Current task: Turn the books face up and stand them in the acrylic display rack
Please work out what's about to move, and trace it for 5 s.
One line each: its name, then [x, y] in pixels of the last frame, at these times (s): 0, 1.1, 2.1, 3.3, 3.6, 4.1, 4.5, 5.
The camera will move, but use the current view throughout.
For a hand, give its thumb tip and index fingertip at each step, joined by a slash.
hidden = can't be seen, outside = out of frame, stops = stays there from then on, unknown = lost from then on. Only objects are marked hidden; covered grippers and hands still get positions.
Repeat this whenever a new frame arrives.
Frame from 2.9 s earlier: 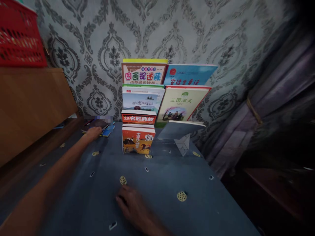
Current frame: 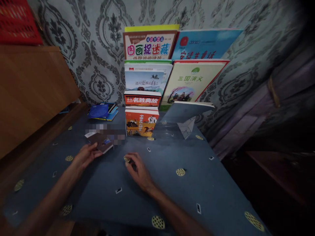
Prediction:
blue fantasy paperback with dark brown back cover: [100, 142] [127, 169] [148, 194] [142, 195] [141, 196] [135, 196] [142, 181] [141, 177]
left hand: [98, 144]/[100, 144] [117, 169]/[116, 156] [136, 207]/[136, 203] [143, 165]/[145, 158] [137, 169]/[137, 159] [131, 186]/[129, 167] [132, 163]/[125, 159] [134, 195]/[136, 188]
right hand: [127, 162]/[124, 158] [133, 160]/[135, 148] [161, 177]/[154, 169] outside/[145, 195] [156, 229]/[160, 182] [157, 212]/[158, 179] [165, 180]/[161, 175] [158, 201]/[152, 192]

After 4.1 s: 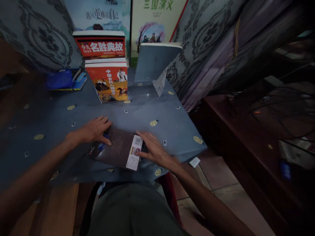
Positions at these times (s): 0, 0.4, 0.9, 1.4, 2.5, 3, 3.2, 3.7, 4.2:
blue fantasy paperback with dark brown back cover: [117, 148] [118, 133] [120, 133] [116, 134] [120, 136] [120, 133] [122, 130] [127, 123] [144, 106]
left hand: [113, 143]/[110, 129] [105, 121]/[98, 120] [115, 147]/[117, 142] [104, 128]/[105, 120] [97, 135]/[96, 131] [109, 125]/[108, 126] [115, 124]/[115, 124] [120, 116]/[122, 112] [138, 96]/[137, 97]
right hand: [135, 153]/[135, 131] [137, 128]/[136, 125] [135, 145]/[130, 141] [124, 127]/[124, 118] [135, 140]/[136, 135] [132, 132]/[132, 126] [134, 131]/[135, 120] [141, 107]/[134, 109] [158, 93]/[151, 99]

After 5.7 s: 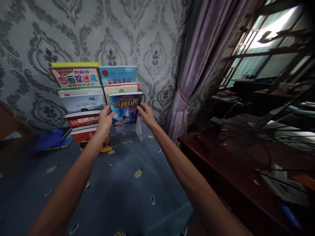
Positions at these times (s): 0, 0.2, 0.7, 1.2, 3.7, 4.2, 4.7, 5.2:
blue fantasy paperback with dark brown back cover: [125, 109] [126, 110] [127, 108] [127, 112] [125, 119] stops
left hand: [116, 112]/[117, 108] [116, 113]/[117, 109] [116, 109]/[117, 107] [115, 115]/[117, 113] [116, 124]/[114, 118] [116, 125]/[114, 118] [119, 129]/[115, 120] [119, 128]/[115, 120]
right hand: [136, 106]/[133, 103] [136, 106]/[133, 104] [136, 105]/[133, 103] [136, 109]/[134, 106] [136, 120]/[134, 115] [136, 121]/[134, 115] [136, 118]/[135, 112] [136, 117]/[134, 113]

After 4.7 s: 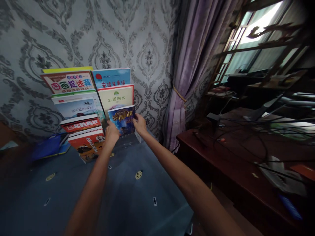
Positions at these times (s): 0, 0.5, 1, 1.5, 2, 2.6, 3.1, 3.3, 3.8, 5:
left hand: [116, 131]/[112, 123] [117, 130]/[113, 123] [117, 129]/[111, 122] [115, 130]/[111, 122] [116, 133]/[112, 124] [120, 170]/[125, 155] [96, 178]/[102, 171] [83, 176]/[90, 168] [72, 168]/[76, 167] [49, 156]/[54, 147]
right hand: [133, 119]/[132, 113] [133, 119]/[131, 114] [133, 119]/[131, 113] [133, 120]/[131, 114] [133, 124]/[130, 118] [132, 144]/[127, 140] [105, 174]/[97, 175] [88, 181]/[80, 180] [84, 186]/[75, 189] [85, 186]/[77, 189]

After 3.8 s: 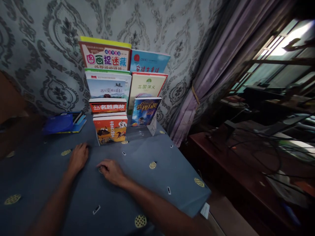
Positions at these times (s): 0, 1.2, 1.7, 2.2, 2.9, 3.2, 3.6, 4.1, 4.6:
thin royal blue booklet with white print: [59, 124] [59, 124] [57, 134] [83, 164] [90, 164] [97, 169] [111, 169] [108, 170] [106, 171]
left hand: [87, 148]/[90, 147] [65, 133]/[69, 125] [69, 144]/[71, 140] [97, 155]/[99, 156] [79, 154]/[80, 146] [81, 162]/[82, 159] [90, 172]/[94, 166] [92, 171]/[95, 165] [119, 189]/[112, 168]
right hand: [101, 167]/[93, 168] [102, 167]/[94, 168] [102, 166]/[94, 169] [106, 156]/[103, 150] [106, 162]/[102, 154] [116, 158]/[111, 154] [99, 173]/[93, 163] [121, 162]/[120, 152] [122, 163]/[120, 153]

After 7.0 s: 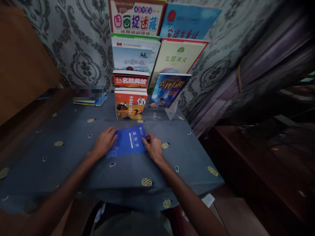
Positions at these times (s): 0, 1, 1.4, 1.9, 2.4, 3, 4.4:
thin royal blue booklet with white print: [127, 142] [125, 143] [127, 144] [127, 149] [126, 148] [125, 149] [142, 132]
left hand: [116, 135]/[118, 131] [120, 137]/[120, 133] [119, 136]/[117, 134] [122, 144]/[121, 144] [124, 137]/[127, 131] [120, 129]/[119, 128] [132, 136]/[132, 136]
right hand: [143, 137]/[144, 137] [139, 143]/[140, 135] [146, 148]/[144, 149] [136, 139]/[135, 135] [120, 172]/[114, 161] [131, 158]/[129, 148] [160, 136]/[156, 137]

